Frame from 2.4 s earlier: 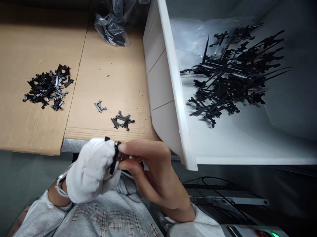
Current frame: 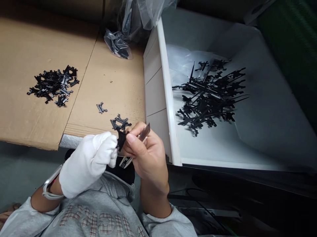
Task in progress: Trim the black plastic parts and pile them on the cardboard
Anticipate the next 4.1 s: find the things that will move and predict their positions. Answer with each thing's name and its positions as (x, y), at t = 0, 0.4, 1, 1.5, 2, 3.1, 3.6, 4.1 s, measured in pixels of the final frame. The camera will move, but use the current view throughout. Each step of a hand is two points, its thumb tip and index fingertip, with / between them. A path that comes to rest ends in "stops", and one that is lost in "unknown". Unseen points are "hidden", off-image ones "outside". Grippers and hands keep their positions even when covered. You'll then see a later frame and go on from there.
metal trimming knife: (138, 142) (135, 144) (139, 151) (141, 155) (132, 144) (133, 165) (135, 163) (136, 161)
black plastic part: (115, 124) (115, 124) (115, 124) (115, 126) (115, 127) (127, 156) (129, 154) (131, 152)
left hand: (112, 136)/(109, 161) (64, 102)/(61, 115) (51, 95)/(53, 88) (110, 124)/(106, 125) (106, 124)/(109, 125) (124, 154)/(133, 165) (120, 153)/(130, 162) (122, 151)/(130, 166)
right hand: (123, 131)/(127, 142) (138, 121)/(127, 127) (140, 131)/(134, 130) (142, 135)/(135, 134) (131, 137)/(127, 133) (123, 167)/(134, 148) (127, 163)/(131, 148) (128, 158)/(131, 144)

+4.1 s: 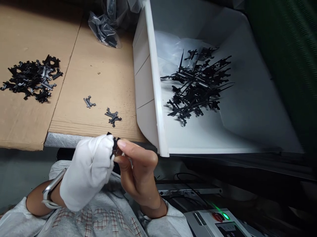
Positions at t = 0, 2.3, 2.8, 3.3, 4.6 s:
metal trimming knife: (122, 155) hidden hidden hidden (119, 146)
black plastic part: (114, 146) (107, 147) (104, 147) (101, 141) hidden
left hand: (108, 146)/(117, 160) (105, 136)/(102, 166) unknown
right hand: (116, 152)/(113, 137) (115, 167)/(114, 163) (108, 159)/(101, 174) (108, 161)/(91, 152) (119, 146)/(117, 149)

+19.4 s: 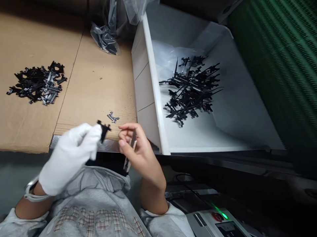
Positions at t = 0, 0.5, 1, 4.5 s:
metal trimming knife: (130, 150) (124, 148) (116, 146) hidden
black plastic part: (113, 117) (113, 117) (95, 136) (114, 149)
left hand: (94, 124)/(87, 145) (41, 87)/(43, 83) (87, 110)/(86, 128) (105, 151)/(118, 146)
right hand: (117, 137)/(118, 128) (116, 122)/(112, 122) (101, 137)/(93, 142) (111, 156)/(116, 143)

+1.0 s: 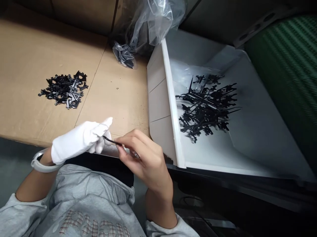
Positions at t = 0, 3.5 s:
black plastic part: (113, 142) (133, 156)
left hand: (110, 117)/(102, 132) (122, 157)/(135, 154)
right hand: (119, 143)/(113, 147) (131, 162)/(142, 150)

